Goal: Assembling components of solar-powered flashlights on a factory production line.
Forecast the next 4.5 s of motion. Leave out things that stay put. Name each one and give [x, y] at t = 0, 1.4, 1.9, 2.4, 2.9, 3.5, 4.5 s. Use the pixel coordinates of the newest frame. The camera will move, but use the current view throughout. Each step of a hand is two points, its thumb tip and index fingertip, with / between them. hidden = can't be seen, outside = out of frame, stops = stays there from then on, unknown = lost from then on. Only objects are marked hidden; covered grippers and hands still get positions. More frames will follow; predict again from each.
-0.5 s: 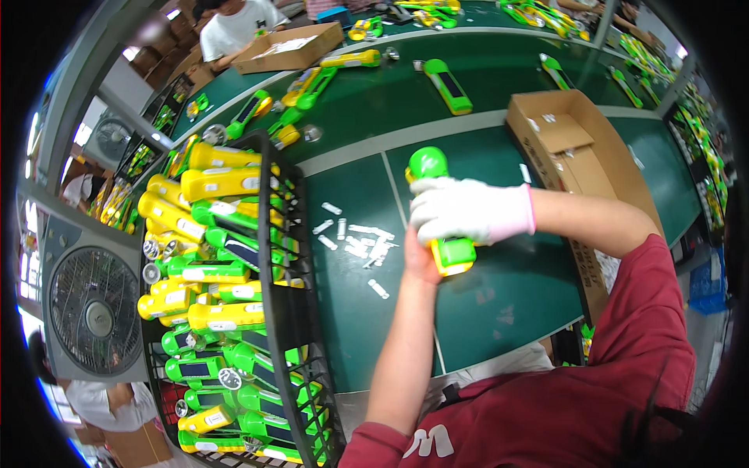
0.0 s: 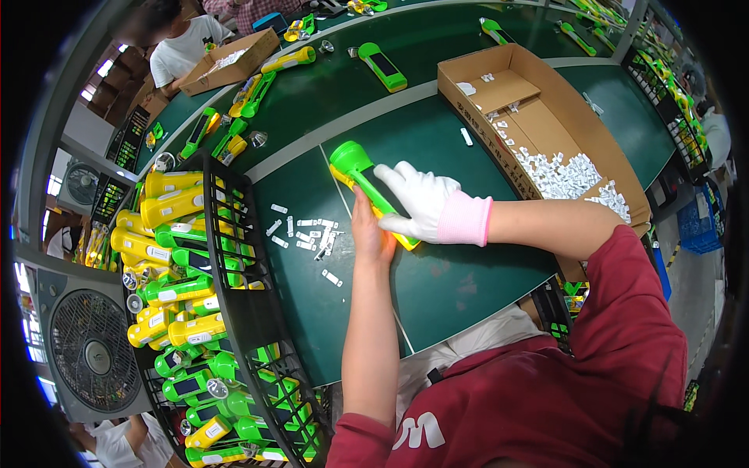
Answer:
green and yellow solar flashlight: [374, 195] [367, 197] [365, 197] [368, 199] [378, 193] [391, 179] [384, 182]
left hand: [351, 187]/[371, 171] [350, 187]/[360, 172] [350, 189]/[359, 172] [353, 189]/[363, 174] [385, 190]/[370, 171] [382, 175]/[393, 162] [367, 184]/[387, 166]
right hand: [391, 213]/[386, 171] [384, 209]/[369, 173] [386, 212]/[369, 175] [389, 215]/[369, 177] [400, 219]/[385, 173] [490, 112]/[486, 106] [527, 121]/[524, 119]

